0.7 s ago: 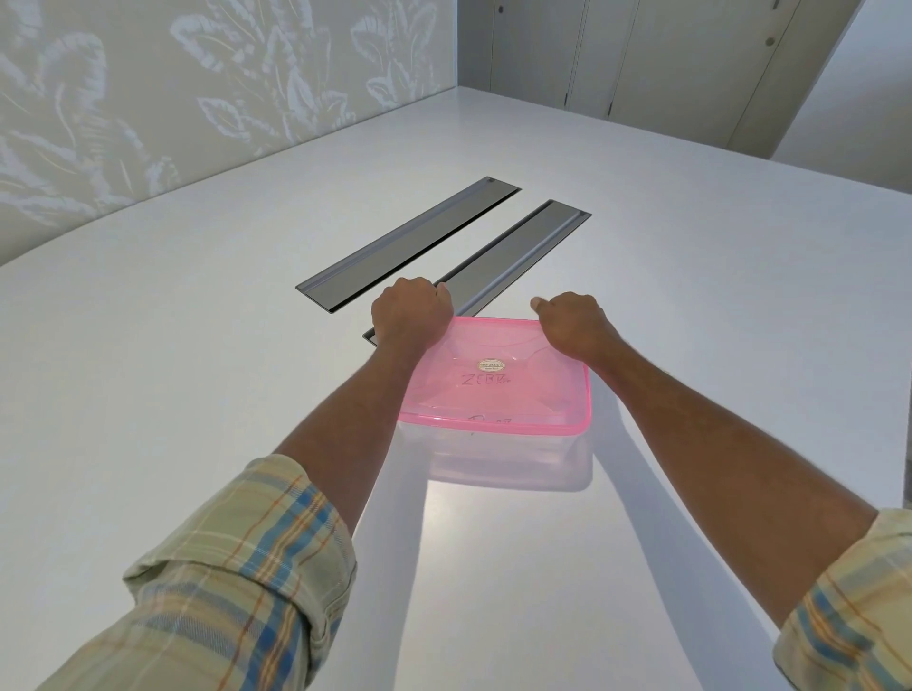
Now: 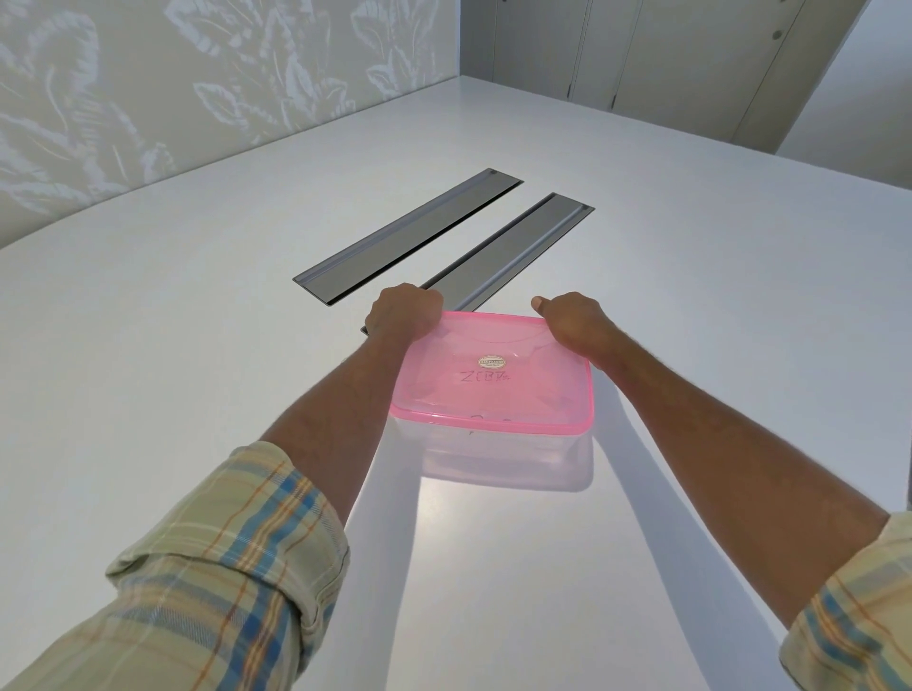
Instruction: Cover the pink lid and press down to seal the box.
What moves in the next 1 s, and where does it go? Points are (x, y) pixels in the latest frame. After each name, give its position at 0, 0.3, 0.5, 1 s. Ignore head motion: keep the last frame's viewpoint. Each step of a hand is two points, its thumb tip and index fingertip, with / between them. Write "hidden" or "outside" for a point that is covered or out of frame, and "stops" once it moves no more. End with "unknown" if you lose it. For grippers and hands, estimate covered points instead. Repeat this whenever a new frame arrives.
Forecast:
left hand: (422, 302)/(420, 315) (428, 267)/(418, 292) (433, 282)/(428, 283) (435, 345)/(422, 315)
right hand: (543, 298)/(554, 324) (540, 292)/(556, 325) (537, 286)/(556, 310) (518, 342)/(546, 322)

